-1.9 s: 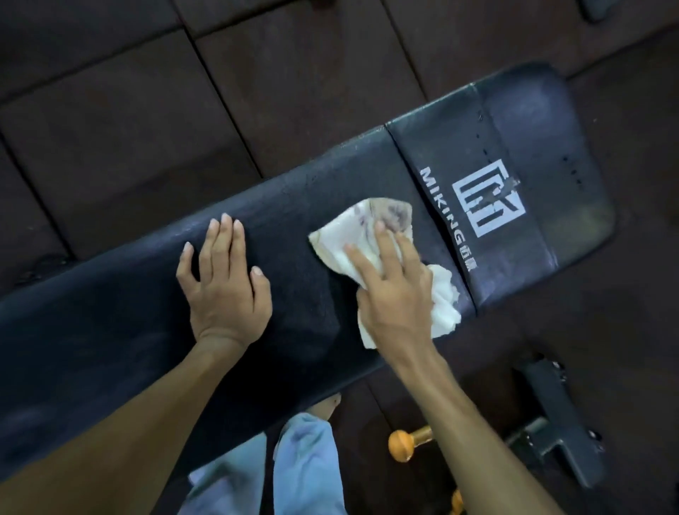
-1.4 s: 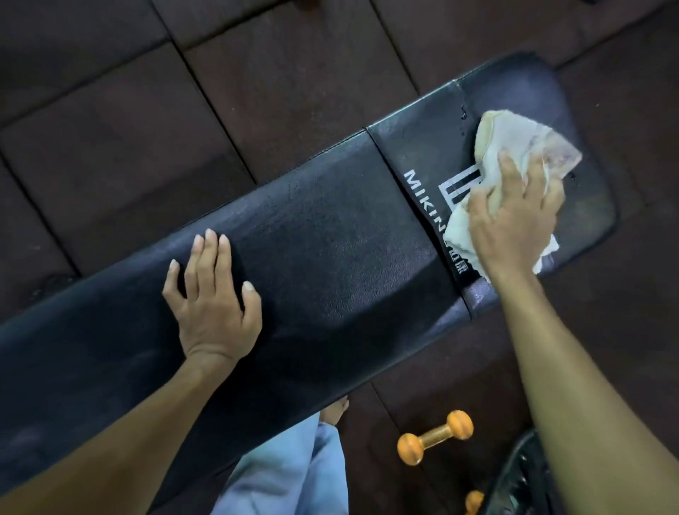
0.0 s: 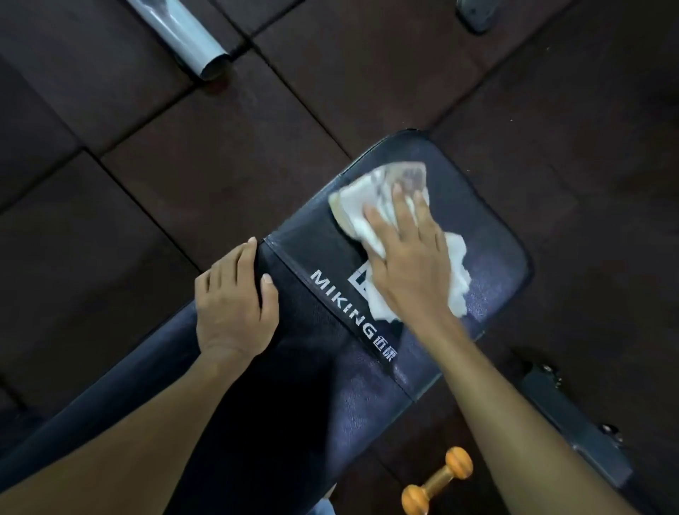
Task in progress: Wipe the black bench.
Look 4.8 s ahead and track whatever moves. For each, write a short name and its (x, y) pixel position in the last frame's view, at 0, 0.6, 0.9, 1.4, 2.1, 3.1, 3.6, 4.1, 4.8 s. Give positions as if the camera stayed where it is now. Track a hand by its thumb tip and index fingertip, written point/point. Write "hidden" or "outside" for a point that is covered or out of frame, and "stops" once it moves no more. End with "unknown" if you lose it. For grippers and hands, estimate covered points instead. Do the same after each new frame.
stained white cloth: (399, 231) (395, 227) (453, 330) (371, 220) (359, 188) (460, 271) (333, 371) outside outside
left hand: (263, 275)/(249, 242) (262, 276)/(247, 242) (261, 277)/(247, 242) (262, 276)/(247, 240) (262, 277)/(247, 240) (263, 280)/(245, 244) (195, 377)/(182, 335) outside outside
right hand: (372, 246)/(372, 213) (358, 225)/(365, 194) (427, 332)/(432, 301) (340, 221)/(340, 198) (318, 186)/(324, 166) (433, 267)/(435, 238) (302, 382)/(297, 347) outside/(171, 505) outside

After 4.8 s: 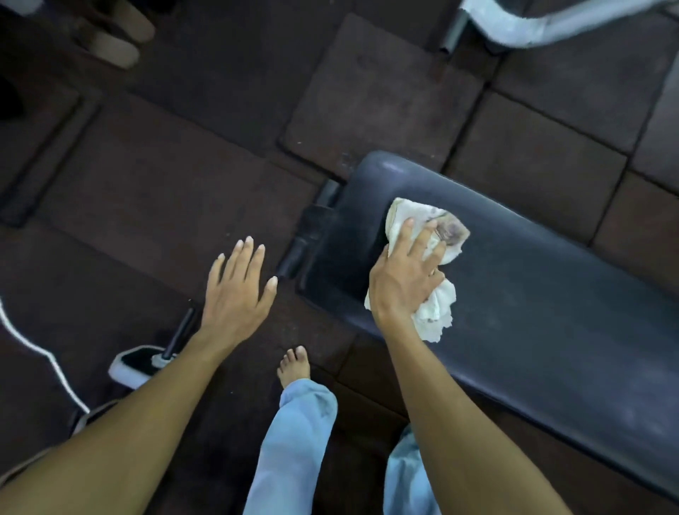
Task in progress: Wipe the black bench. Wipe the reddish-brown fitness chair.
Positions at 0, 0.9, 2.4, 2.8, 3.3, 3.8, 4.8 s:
stained white cloth: (420, 260) outside outside outside outside outside outside
left hand: (270, 279)/(256, 252) outside outside outside outside outside outside
right hand: (390, 252)/(414, 223) outside outside outside outside outside outside

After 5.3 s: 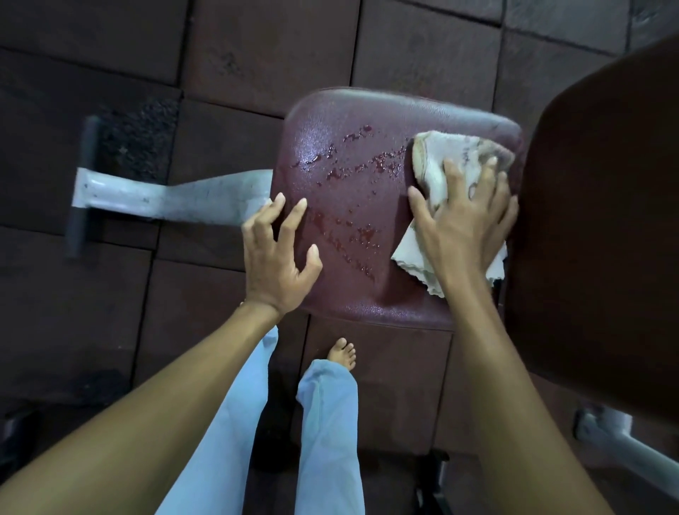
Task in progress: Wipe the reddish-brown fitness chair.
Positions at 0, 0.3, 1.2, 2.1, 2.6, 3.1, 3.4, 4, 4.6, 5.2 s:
stained white cloth: (454, 207) (449, 216) (449, 161) (400, 189) (358, 180) (425, 233) (317, 268) (435, 283) (459, 231) (393, 132)
left hand: (310, 241)/(298, 199) (309, 242)/(298, 199) (309, 243)/(296, 199) (293, 292)/(259, 261) (258, 310)/(240, 283) (295, 132)/(300, 96) (310, 140)/(330, 102) (313, 139)/(328, 101) (297, 198)/(291, 149) (287, 219)/(274, 176)
right hand: (415, 190)/(453, 162) (414, 200)/(438, 169) (428, 140)/(443, 109) (385, 195)/(367, 161) (345, 192)/(324, 161) (398, 224)/(408, 193) (309, 276)/(289, 249) (413, 271)/(428, 243) (445, 199)/(471, 180) (364, 129)/(370, 96)

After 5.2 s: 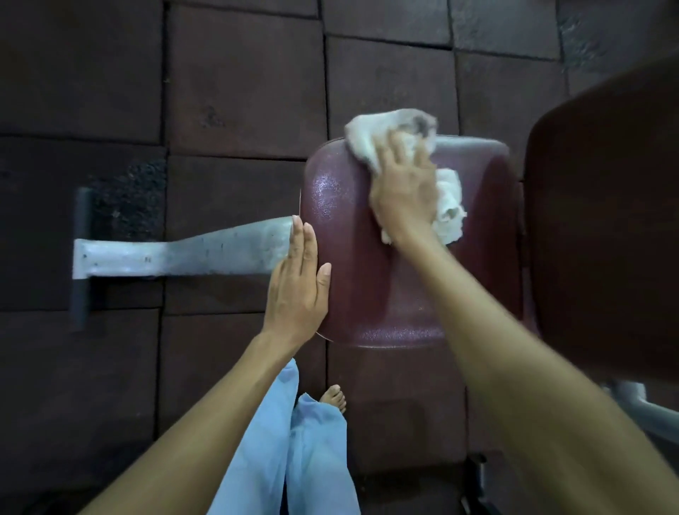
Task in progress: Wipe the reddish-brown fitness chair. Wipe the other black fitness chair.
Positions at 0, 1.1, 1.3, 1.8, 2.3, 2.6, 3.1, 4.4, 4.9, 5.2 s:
stained white cloth: (405, 168) (289, 332) (25, 378) hidden hidden hidden outside outside outside outside
left hand: (324, 262)/(303, 224) (52, 471)/(62, 429) outside unknown
right hand: (380, 169)/(379, 139) (231, 321)/(221, 287) outside unknown

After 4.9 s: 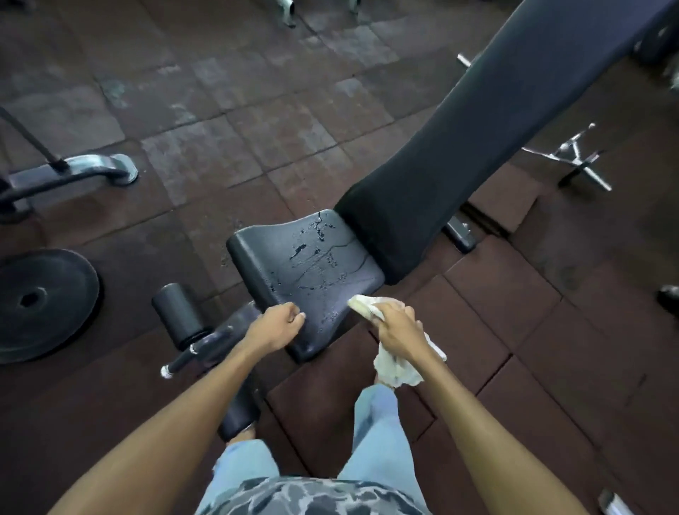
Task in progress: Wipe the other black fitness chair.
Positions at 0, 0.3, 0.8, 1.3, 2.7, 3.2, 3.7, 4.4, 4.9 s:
stained white cloth: (393, 340) (390, 267) (361, 274) (357, 271) (326, 255) (324, 250) (294, 251) (280, 246) (273, 261)
left hand: (301, 314)/(296, 321) (321, 291)/(314, 294) (311, 301)/(296, 291) (308, 300)/(296, 289) (306, 299)/(295, 288) (306, 300)/(295, 289) (306, 301)/(296, 290) (287, 322)/(274, 320) (285, 328)/(274, 326)
right hand: (377, 315)/(371, 308) (381, 257)/(376, 257) (357, 282)/(350, 267) (352, 279)/(343, 267) (326, 262)/(313, 251) (323, 260)/(309, 250) (291, 261)/(277, 251) (278, 253)/(263, 249) (274, 267)/(257, 266)

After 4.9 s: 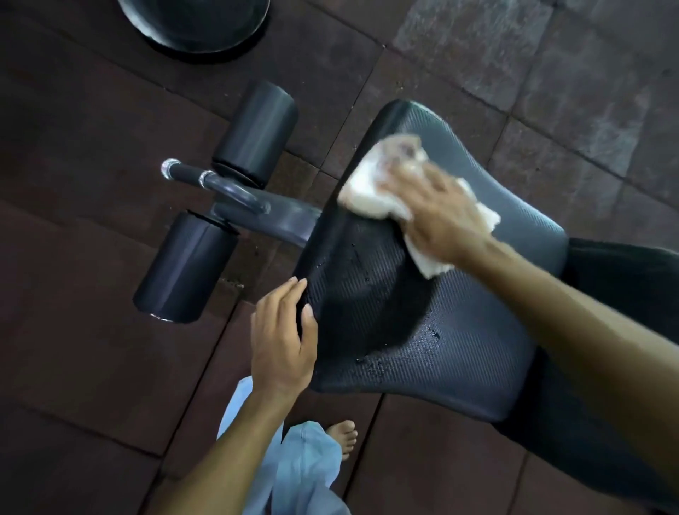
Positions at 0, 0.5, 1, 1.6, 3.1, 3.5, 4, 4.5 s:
stained white cloth: (412, 200) (410, 281) (427, 323) (392, 383) (320, 333) (319, 329) (302, 314) (319, 286)
left hand: (306, 303)/(303, 279) (293, 347)/(287, 313) (297, 284)/(308, 271) (374, 186)/(399, 169) stops
right hand: (401, 208)/(384, 178) (419, 307)/(384, 275) (407, 330)/(403, 294) (374, 374)/(393, 338) (307, 300)/(344, 293) (293, 313)/(323, 292) (272, 310)/(286, 292) (282, 280)/(301, 255)

